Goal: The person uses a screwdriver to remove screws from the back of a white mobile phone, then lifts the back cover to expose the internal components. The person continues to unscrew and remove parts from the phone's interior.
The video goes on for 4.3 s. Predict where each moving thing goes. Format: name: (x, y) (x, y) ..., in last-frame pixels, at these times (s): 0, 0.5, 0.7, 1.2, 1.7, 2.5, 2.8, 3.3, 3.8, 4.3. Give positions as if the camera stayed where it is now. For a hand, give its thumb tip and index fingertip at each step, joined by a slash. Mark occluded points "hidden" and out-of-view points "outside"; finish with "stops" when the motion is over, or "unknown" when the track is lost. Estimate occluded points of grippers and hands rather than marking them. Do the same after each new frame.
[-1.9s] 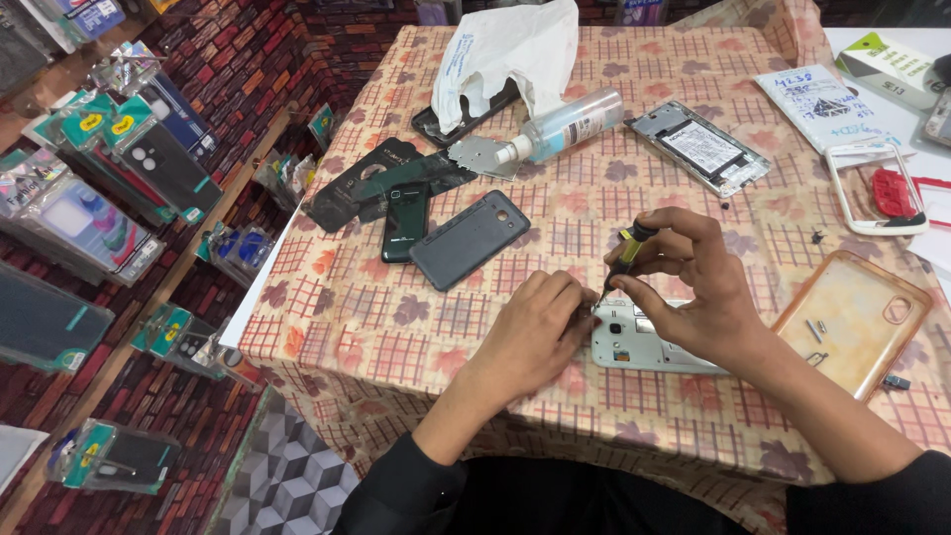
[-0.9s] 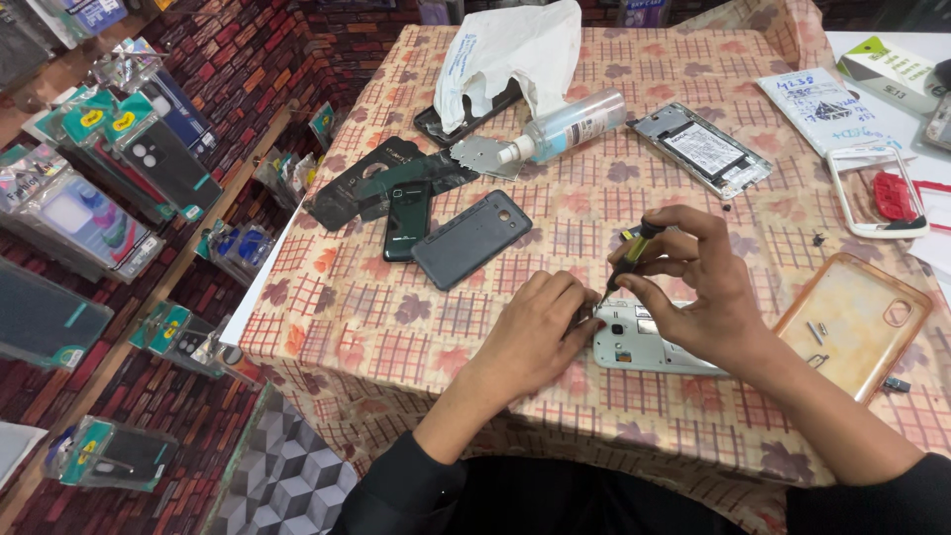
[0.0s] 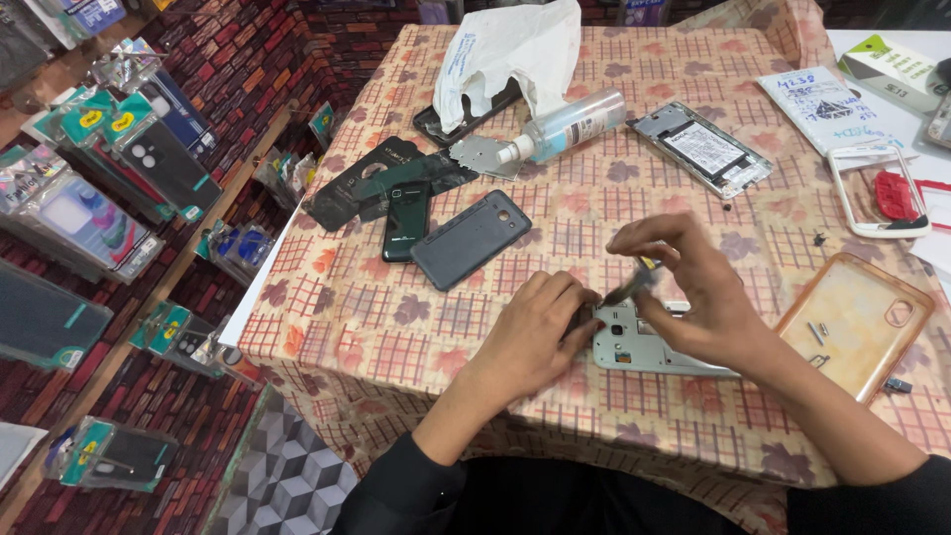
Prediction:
black and green precision screwdriver: (635, 281) hidden hidden hidden hidden (618, 274) (638, 257) stops
left hand: (593, 330)/(589, 302) (578, 344)/(581, 307) (625, 521)/(636, 494) (609, 525)/(602, 504) (602, 514)/(605, 499) (599, 303)/(590, 281) (605, 334)/(579, 274) (613, 367)/(584, 261) (616, 382)/(583, 262) (614, 381)/(585, 264)
right hand: (637, 287)/(637, 248) (629, 329)/(604, 320) (625, 329)/(606, 329) (633, 317)/(612, 320) (635, 317)/(609, 318) (620, 314)/(605, 266) (638, 269)/(637, 241) (630, 272)/(646, 214) (630, 275)/(662, 227) (630, 277)/(659, 228)

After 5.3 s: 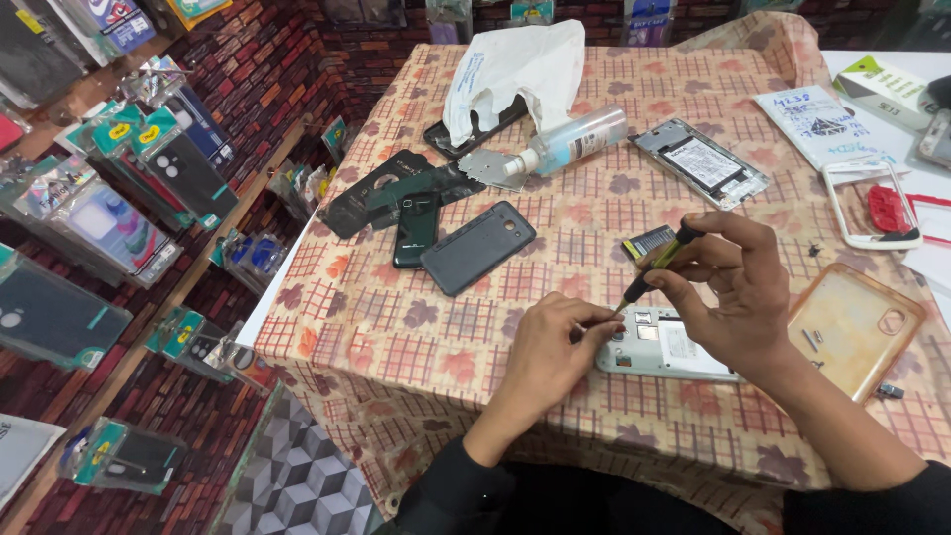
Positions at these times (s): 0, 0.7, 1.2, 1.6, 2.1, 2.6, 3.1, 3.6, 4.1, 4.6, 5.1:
black and green precision screwdriver: (660, 263) (848, 153) (668, 262) (652, 275) (651, 280) (648, 280) (648, 289) (656, 285) (648, 286) (648, 277) (649, 274)
translucent orange phone case: (846, 334) (845, 357) (839, 347) stops
left hand: (615, 325)/(614, 320) (814, 374)/(791, 355) (650, 379)/(618, 320) (649, 382)/(606, 300) stops
right hand: (658, 275)/(699, 221) (845, 160)/(938, 112) (657, 265)/(695, 207) (642, 287)/(670, 229) (642, 295)/(675, 241) (644, 297)/(665, 243) (654, 311)/(668, 259) (650, 309)/(676, 253) (653, 304)/(669, 250) (647, 308)/(661, 241) (651, 300)/(668, 236)

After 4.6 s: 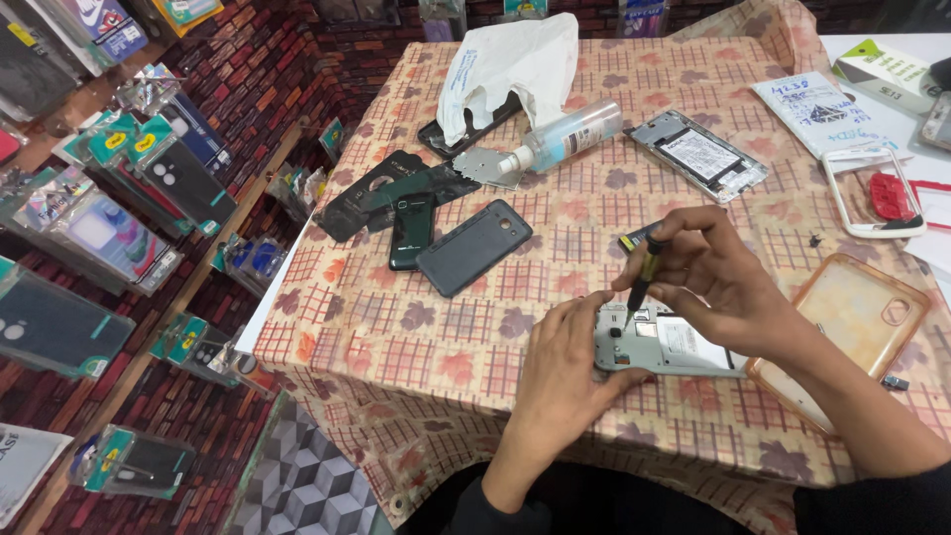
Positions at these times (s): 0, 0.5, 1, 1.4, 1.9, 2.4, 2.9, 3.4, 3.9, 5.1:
black and green precision screwdriver: (643, 276) (645, 273) (667, 251) (674, 248) (682, 245) (737, 201) (770, 177) (725, 221) (688, 296) (828, 270)
white phone without back cover: (669, 340) (668, 340) (673, 342) (670, 343) (671, 343) (669, 343) (669, 343) (669, 343) (658, 340) (637, 330)
left hand: (646, 378)/(597, 295) (645, 377)/(598, 296) (617, 341)/(613, 320) (623, 345)/(613, 316) (606, 335)/(606, 312) (689, 371)/(680, 344) (845, 392)/(831, 394) (686, 370)/(672, 344) (627, 380)/(605, 296) (594, 374)/(644, 340)
right hand: (642, 308)/(655, 239) (647, 299)/(663, 234) (672, 270)/(699, 201) (678, 270)/(707, 197) (686, 264)/(718, 188) (730, 221)/(790, 148) (761, 201)/(836, 128) (715, 228)/(769, 149) (676, 307)/(668, 244) (816, 274)/(843, 202)

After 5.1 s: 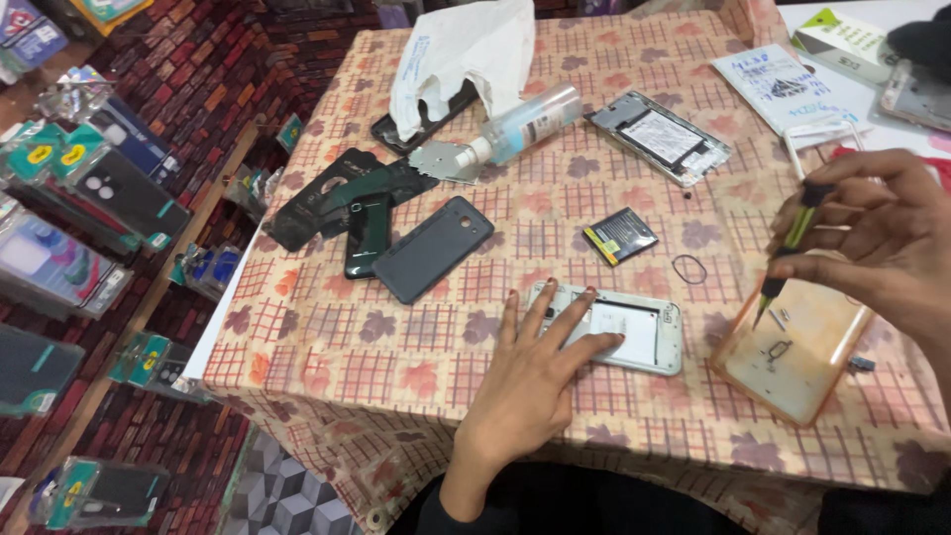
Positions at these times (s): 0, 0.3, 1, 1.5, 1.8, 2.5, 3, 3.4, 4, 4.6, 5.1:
black and green precision screwdriver: (788, 254) (769, 280) (760, 293) (724, 259) (704, 261) (703, 257) (704, 257) (706, 257) (698, 289) (709, 284) (694, 286)
left hand: (562, 375)/(610, 337) (618, 371)/(641, 333) (657, 362)/(668, 325) (651, 396)/(626, 381) stops
right hand: (776, 259)/(799, 183) (771, 291)/(769, 221) (763, 307)/(755, 242) (720, 265)/(751, 189) (700, 267)/(727, 197) (701, 262)/(729, 195) (702, 261)/(727, 196) (702, 264)/(735, 195) (710, 314)/(733, 252) (691, 311)/(736, 240) (702, 315)/(724, 244)

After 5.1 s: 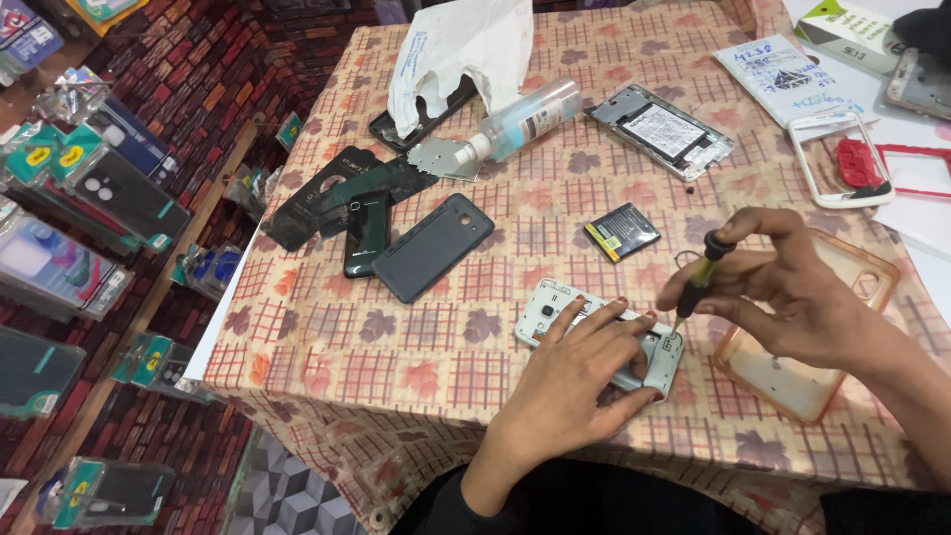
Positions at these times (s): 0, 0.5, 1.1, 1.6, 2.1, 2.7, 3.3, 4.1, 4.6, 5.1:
black and green precision screwdriver: (697, 282) (706, 274) (705, 280) (684, 293) (709, 265) (780, 268) (781, 253) (761, 253) (722, 268) (706, 271)
left hand: (652, 400)/(628, 374) (654, 400)/(631, 371) (654, 399)/(630, 373) (655, 400)/(631, 372) (656, 398)/(631, 372) (661, 407)/(644, 330) (662, 408)/(644, 330) (662, 406)/(645, 318) (663, 408)/(642, 343) (662, 409)/(640, 347)
right hand: (704, 311)/(726, 238) (693, 317)/(715, 258) (688, 317)/(726, 237) (695, 324)/(713, 257) (701, 306)/(743, 218) (799, 294)/(787, 204) (792, 274)/(793, 184) (764, 285)/(771, 189) (729, 295)/(740, 196) (711, 294)/(728, 200)

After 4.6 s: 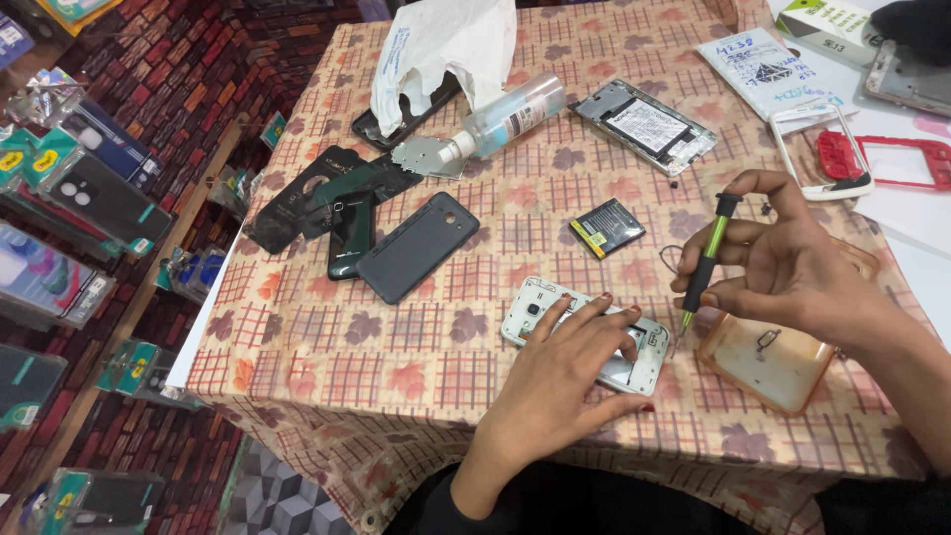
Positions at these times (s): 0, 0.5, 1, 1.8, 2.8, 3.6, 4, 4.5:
black and green precision screwdriver: (704, 265) (689, 268) (689, 268) (689, 268) (689, 271) (675, 317) (687, 300) (682, 310)
left hand: (648, 406)/(628, 341) (647, 407)/(626, 346) (648, 409)/(622, 358) (654, 411)/(659, 359) (650, 409)/(630, 332) stops
right hand: (711, 292)/(721, 193) (695, 290)/(709, 197) (694, 290)/(710, 197) (696, 291)/(710, 196) (695, 294)/(709, 203) (693, 342)/(720, 279) (701, 326)/(725, 259) (693, 340)/(708, 280)

